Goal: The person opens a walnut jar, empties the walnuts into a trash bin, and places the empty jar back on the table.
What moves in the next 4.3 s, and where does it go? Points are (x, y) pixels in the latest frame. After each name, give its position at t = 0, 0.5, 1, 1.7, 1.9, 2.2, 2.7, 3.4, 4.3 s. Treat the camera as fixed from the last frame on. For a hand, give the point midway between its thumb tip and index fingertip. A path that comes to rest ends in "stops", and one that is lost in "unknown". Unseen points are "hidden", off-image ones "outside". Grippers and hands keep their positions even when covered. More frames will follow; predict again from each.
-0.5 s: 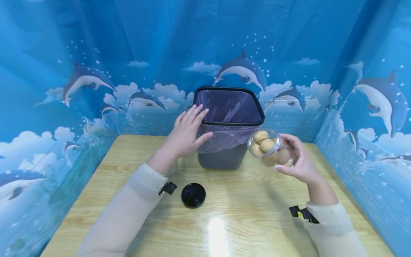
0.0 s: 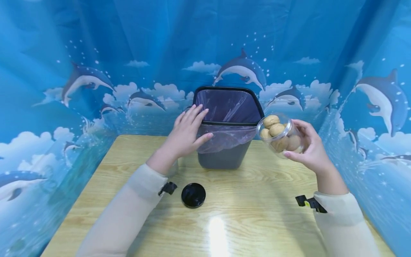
clear plastic jar: (281, 136) (284, 125) (284, 113) (276, 105) (276, 104) (275, 104) (274, 103) (272, 103) (270, 102)
bunch of walnuts: (279, 133) (282, 123) (282, 111) (274, 106) (273, 105) (272, 104) stops
right hand: (288, 136) (291, 125) (290, 114) (278, 106) (278, 106) (276, 104) (274, 104) stops

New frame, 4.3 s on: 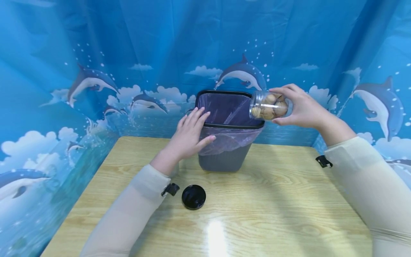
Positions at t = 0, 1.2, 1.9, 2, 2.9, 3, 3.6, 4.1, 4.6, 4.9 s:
bunch of walnuts: (270, 107) (268, 107) (268, 107) (268, 107) (264, 108) (264, 110) (252, 112) hidden hidden hidden

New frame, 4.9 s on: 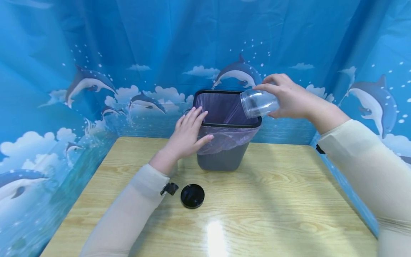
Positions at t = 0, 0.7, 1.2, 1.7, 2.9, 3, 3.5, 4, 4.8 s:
clear plastic jar: (259, 103) (255, 104) (251, 98) (252, 105) (248, 91) (248, 90) (253, 104) (254, 104) (262, 102)
right hand: (261, 103) (258, 105) (255, 101) (256, 107) (252, 95) (253, 96) (257, 105) (258, 106) (264, 105)

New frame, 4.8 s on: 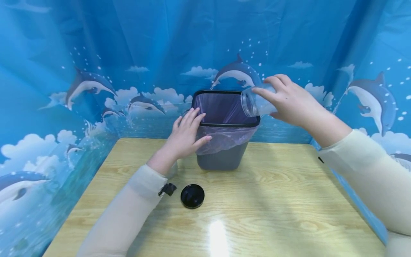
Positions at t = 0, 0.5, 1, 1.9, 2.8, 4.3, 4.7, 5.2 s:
clear plastic jar: (259, 101) (265, 105) (273, 108) (276, 123) (272, 140) (258, 167) (257, 170) (256, 171)
right hand: (262, 104) (267, 109) (273, 113) (276, 129) (275, 147) (263, 170) (261, 172) (260, 174)

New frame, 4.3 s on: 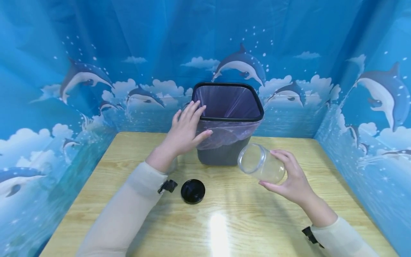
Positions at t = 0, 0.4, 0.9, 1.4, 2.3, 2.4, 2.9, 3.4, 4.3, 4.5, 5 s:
clear plastic jar: (261, 164) (259, 167) (259, 168) (258, 168) (259, 170) (259, 170) (258, 171) (256, 172) stops
left hand: (208, 118) (208, 117) (206, 119) (203, 127) (199, 149) unknown
right hand: (266, 167) (264, 170) (263, 171) (262, 172) (263, 174) (263, 174) (262, 174) (260, 175) (259, 176) stops

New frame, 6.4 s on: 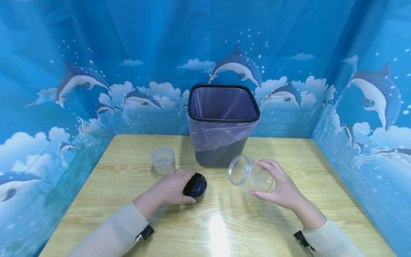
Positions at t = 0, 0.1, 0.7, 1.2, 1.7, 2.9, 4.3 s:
clear plastic jar: (250, 175) (250, 175) (249, 174) (244, 175) (242, 176) (237, 180) (234, 184)
black round jar lid: (195, 186) (197, 184) (201, 178) (204, 178) (206, 180) (210, 180) (216, 180)
left hand: (196, 185) (197, 184) (202, 178) (205, 178) (208, 179) (217, 176) (221, 179)
right hand: (254, 178) (254, 178) (252, 178) (248, 178) (245, 179) (239, 182) (233, 186)

